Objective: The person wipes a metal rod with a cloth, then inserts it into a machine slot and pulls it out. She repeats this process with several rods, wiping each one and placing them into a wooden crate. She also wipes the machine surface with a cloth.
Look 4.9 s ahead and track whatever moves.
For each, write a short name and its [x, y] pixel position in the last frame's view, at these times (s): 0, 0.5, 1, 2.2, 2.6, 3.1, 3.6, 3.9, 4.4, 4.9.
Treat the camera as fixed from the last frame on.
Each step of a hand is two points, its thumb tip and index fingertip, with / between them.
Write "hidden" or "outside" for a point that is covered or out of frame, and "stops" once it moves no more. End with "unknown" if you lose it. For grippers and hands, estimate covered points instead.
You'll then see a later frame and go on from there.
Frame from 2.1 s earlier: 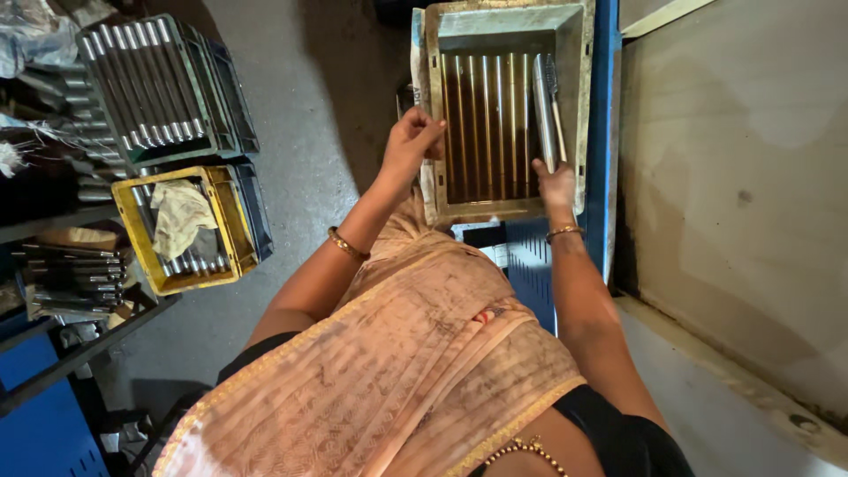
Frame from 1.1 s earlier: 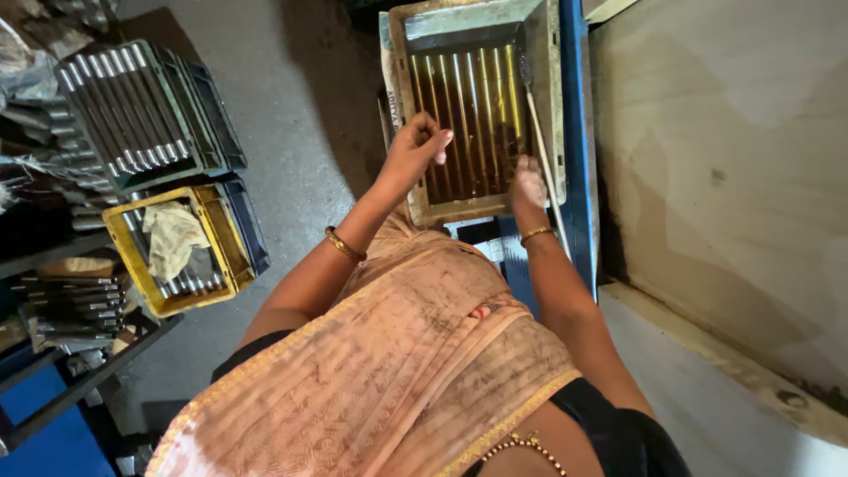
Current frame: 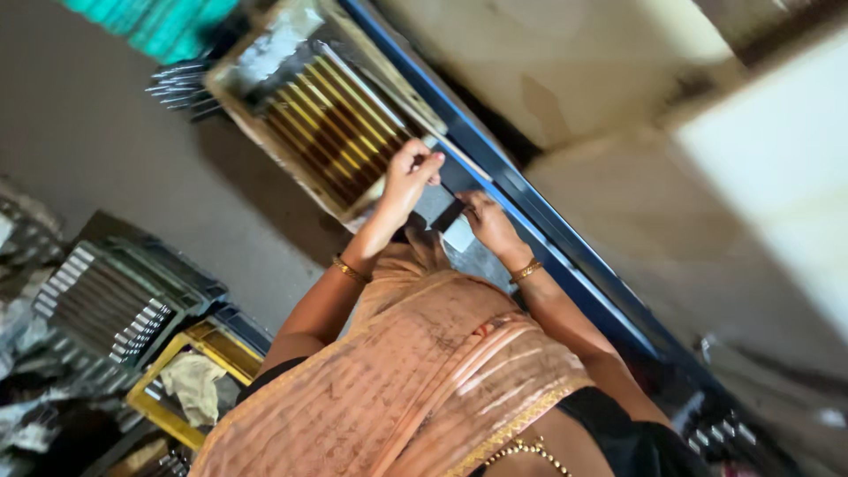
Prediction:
cream and pink cloth: hidden [708, 473] [708, 473] [728, 460] [667, 409] [613, 345] [636, 337] [615, 350] [609, 377] [681, 419]
left hand: [440, 158]/[433, 165] [563, 209]/[544, 211] [658, 229]/[692, 243] [638, 168]/[661, 142] [607, 370]/[631, 345] [617, 321]/[626, 314] [628, 308]/[639, 289] [575, 375]/[615, 334] [574, 365]/[587, 360] [608, 339]/[619, 339]
right hand: [465, 213]/[458, 196] [541, 260]/[543, 244] [640, 348]/[654, 337] outside [686, 443]/[716, 426] [615, 336]/[639, 328] [642, 359]/[654, 346] [620, 352]/[608, 320] [624, 356]/[618, 348] [678, 409]/[683, 406]

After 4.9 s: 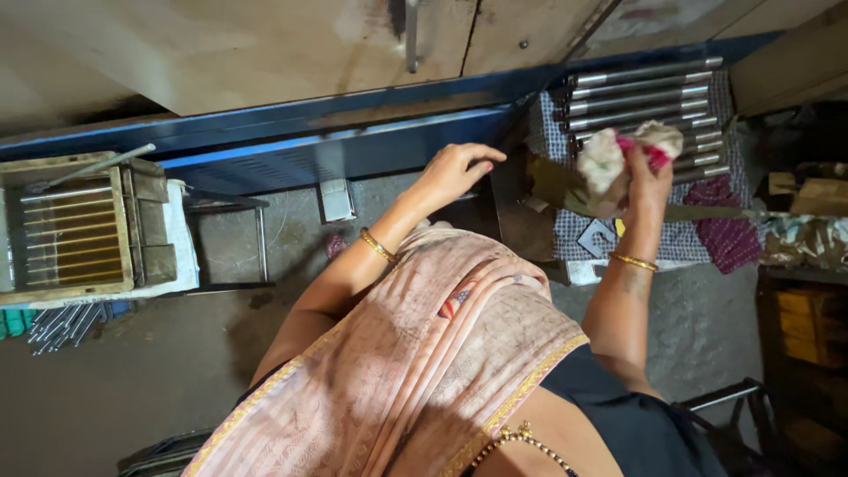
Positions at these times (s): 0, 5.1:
cream and pink cloth: [625, 154] [552, 175]
right hand: [634, 147]/[641, 140] outside

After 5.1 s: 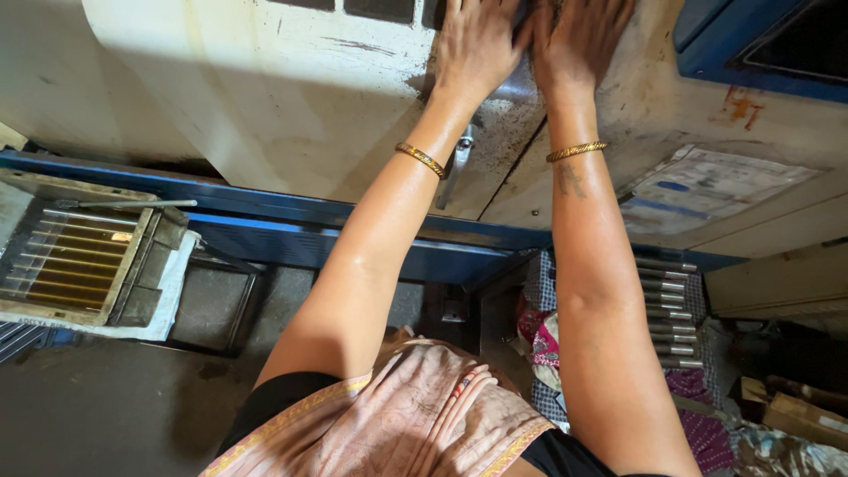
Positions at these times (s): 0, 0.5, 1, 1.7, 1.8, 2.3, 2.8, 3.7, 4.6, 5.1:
right hand: [541, 3]/outside outside outside outside outside outside outside outside outside outside

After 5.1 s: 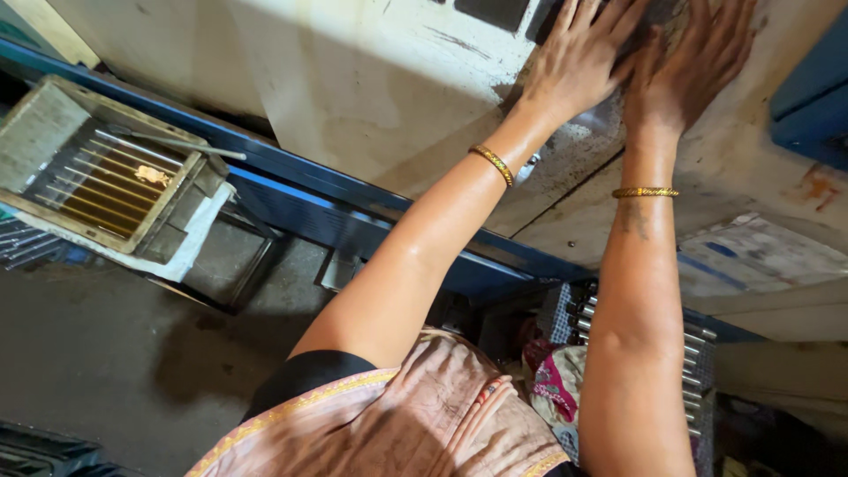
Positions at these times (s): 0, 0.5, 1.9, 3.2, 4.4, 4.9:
right hand: [657, 27]/outside [661, 28]/outside [652, 26]/outside [646, 14]/outside [641, 20]/outside [637, 27]/outside

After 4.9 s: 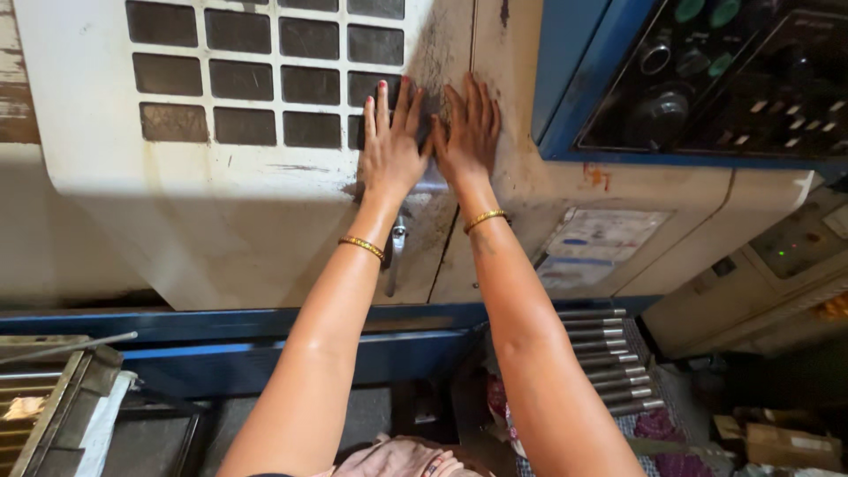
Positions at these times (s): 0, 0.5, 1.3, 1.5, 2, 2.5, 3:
left hand: [434, 129]/[417, 88] [440, 136]/[423, 92] [444, 135]/[423, 90] [443, 138]/[423, 92] [449, 138]/[427, 94] [450, 137]/[429, 92] [452, 141]/[430, 100]
right hand: [435, 119]/[450, 86] [443, 123]/[455, 91] [449, 128]/[460, 97] [448, 130]/[461, 99] [457, 130]/[467, 100] [460, 128]/[470, 99] [449, 135]/[490, 97]

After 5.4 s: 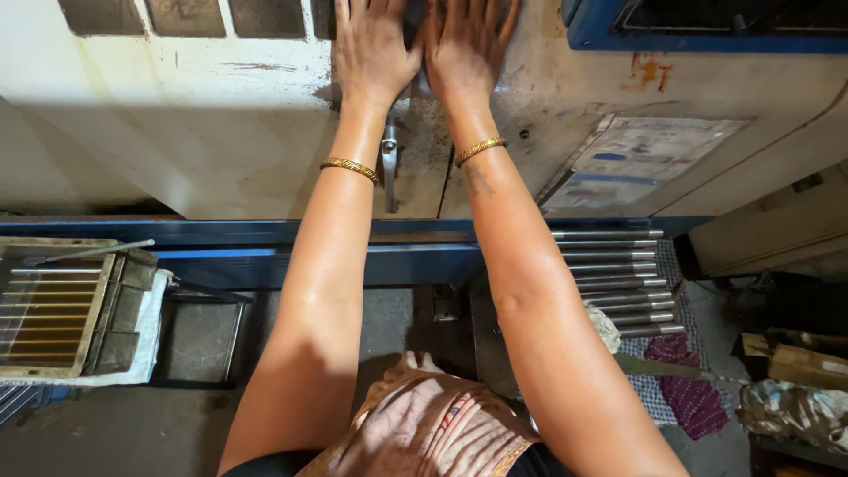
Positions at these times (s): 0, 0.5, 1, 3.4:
right hand: [432, 6]/outside [432, 3]/outside outside [415, 45]/[439, 9]

